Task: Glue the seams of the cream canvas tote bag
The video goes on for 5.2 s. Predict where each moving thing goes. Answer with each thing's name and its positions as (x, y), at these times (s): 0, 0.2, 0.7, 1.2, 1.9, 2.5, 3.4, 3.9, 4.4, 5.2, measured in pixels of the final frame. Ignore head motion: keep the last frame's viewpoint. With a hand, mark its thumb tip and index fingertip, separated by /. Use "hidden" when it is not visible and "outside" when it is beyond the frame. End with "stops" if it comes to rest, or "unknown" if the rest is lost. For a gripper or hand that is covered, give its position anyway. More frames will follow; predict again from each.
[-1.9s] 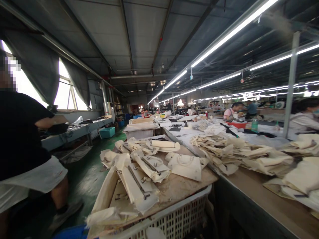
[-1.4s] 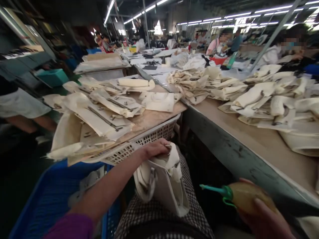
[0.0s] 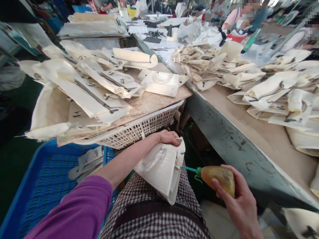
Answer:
cream canvas tote bag: (163, 169) (162, 169) (162, 169) (162, 167) (162, 167) (162, 168) (164, 174) (165, 169) (160, 167) (148, 166)
amber glue bottle with green nozzle: (217, 179) (218, 183) (219, 181) (216, 199) (222, 195) (216, 186) (248, 203) (236, 203) (217, 195) (216, 198)
left hand: (179, 148)/(174, 144) (179, 148)/(174, 145) (180, 149)/(175, 145) (180, 148)/(174, 144) (179, 148)/(174, 144) (179, 148)/(174, 145) (175, 151)/(175, 153) (176, 146)/(177, 153) (164, 146)/(170, 150) (158, 162)/(165, 167)
right hand: (214, 178)/(222, 168) (214, 181)/(220, 171) (215, 180)/(221, 171) (213, 198)/(215, 183) (219, 192)/(222, 181) (213, 184)/(219, 173) (256, 201)/(243, 189) (238, 200)/(235, 188) (215, 194)/(221, 183) (214, 195)/(218, 188)

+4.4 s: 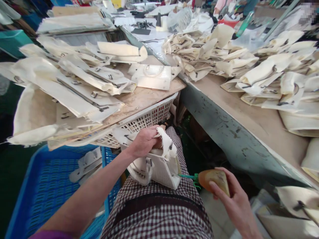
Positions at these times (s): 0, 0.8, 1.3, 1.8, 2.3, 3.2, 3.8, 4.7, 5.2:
cream canvas tote bag: (156, 161) (142, 161) (139, 166) (139, 166) (138, 168) (136, 170) (135, 175) (135, 173) (136, 172)
amber glue bottle with green nozzle: (213, 182) (213, 185) (212, 180) (211, 181) (211, 182) (209, 179) (210, 183) (211, 183) (208, 192)
left hand: (158, 140)/(164, 143) (152, 156)/(159, 160) (150, 166)/(157, 169) (153, 167)/(158, 170) (155, 170)/(159, 174) (153, 169)/(158, 173) (149, 181)/(156, 184) (151, 178)/(158, 180) (153, 176)/(158, 179)
right hand: (211, 182)/(217, 171) (210, 183)/(214, 176) (210, 178)/(217, 171) (209, 178)/(214, 171) (209, 180)/(213, 172) (207, 176)/(211, 170) (207, 178)/(212, 173) (209, 177)/(212, 174) (206, 187)/(204, 181)

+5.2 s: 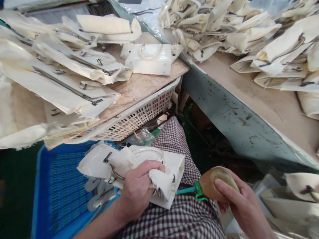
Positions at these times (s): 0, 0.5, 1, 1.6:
amber glue bottle with green nozzle: (217, 185) (220, 178) stops
right hand: (216, 181)/(212, 173) (219, 173)/(219, 167) (217, 170)/(221, 166) (220, 172)/(223, 169)

